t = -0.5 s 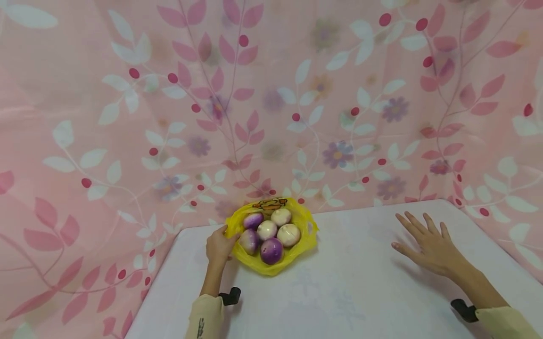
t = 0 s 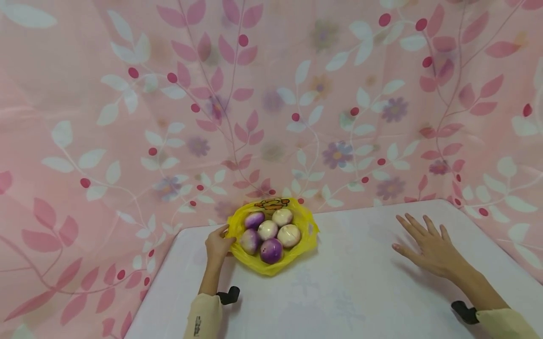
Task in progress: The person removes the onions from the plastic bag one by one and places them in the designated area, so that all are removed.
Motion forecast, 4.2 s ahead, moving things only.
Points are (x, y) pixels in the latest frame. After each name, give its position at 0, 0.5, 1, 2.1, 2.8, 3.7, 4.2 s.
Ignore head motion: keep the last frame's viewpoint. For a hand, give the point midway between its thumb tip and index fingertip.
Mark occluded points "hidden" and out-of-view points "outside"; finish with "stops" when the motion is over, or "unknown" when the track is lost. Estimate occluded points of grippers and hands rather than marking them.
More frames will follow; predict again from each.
right hand: (397, 232) (390, 231) (362, 227) (312, 229) (293, 229) (294, 232) (291, 232)

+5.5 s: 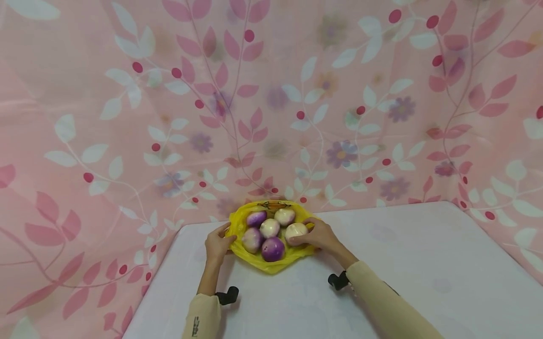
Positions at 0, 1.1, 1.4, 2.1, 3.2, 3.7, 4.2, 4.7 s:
white onion with purple base: (296, 234) (348, 219) (361, 217) (374, 215) stops
right hand: (295, 234) (348, 219) (362, 216) (377, 214) (384, 209) (368, 208) (343, 217) (322, 225)

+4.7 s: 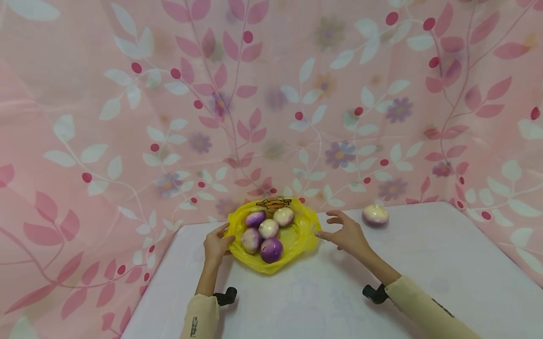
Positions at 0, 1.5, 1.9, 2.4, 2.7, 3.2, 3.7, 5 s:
purple onion: (271, 250) (271, 250) (271, 250) (271, 250) (271, 250) (272, 249) (270, 250) (302, 236)
right hand: (320, 225) (284, 241) (280, 243) (275, 246) (273, 248) (269, 248) (267, 249) (302, 236)

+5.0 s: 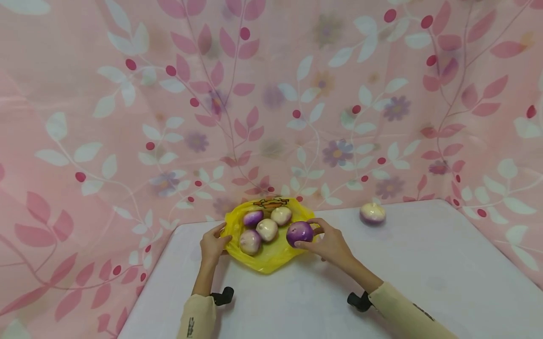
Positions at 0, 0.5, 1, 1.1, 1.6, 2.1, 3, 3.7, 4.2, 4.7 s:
purple onion: (300, 234) (324, 227) (350, 216) (356, 213) (384, 203) (397, 201) (397, 211) stops
right hand: (300, 235) (326, 227) (353, 216) (360, 212) (389, 202) (403, 201) (402, 210) (408, 212) (389, 211) (357, 216)

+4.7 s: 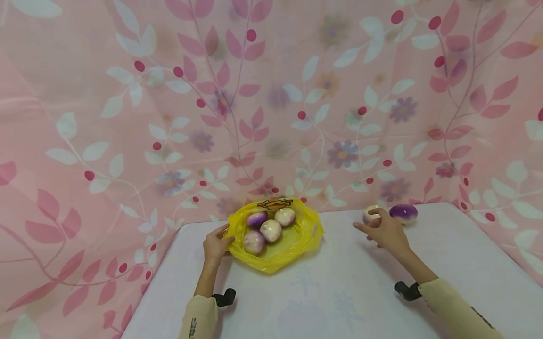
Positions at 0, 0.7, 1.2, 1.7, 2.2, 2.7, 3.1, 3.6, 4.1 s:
right hand: (362, 218) (325, 223) (303, 227) (283, 233) (269, 235) (260, 236) (257, 237) (252, 239) (250, 237)

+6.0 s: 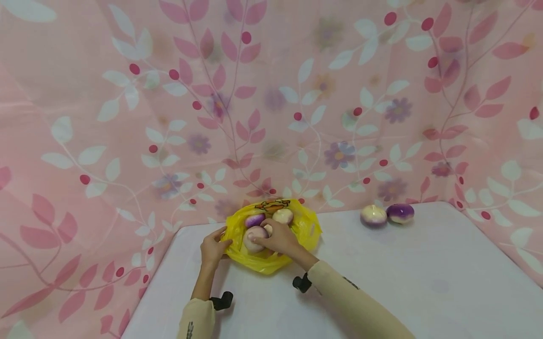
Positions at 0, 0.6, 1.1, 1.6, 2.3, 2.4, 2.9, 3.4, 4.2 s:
pale purple-tinged onion: (255, 239) (269, 234) (290, 229) (311, 224) (352, 221) (358, 219) (382, 209) (405, 204) (427, 203)
right hand: (254, 235) (270, 230) (289, 224) (311, 220) (357, 215) (362, 213) (388, 205) (412, 199) (436, 202)

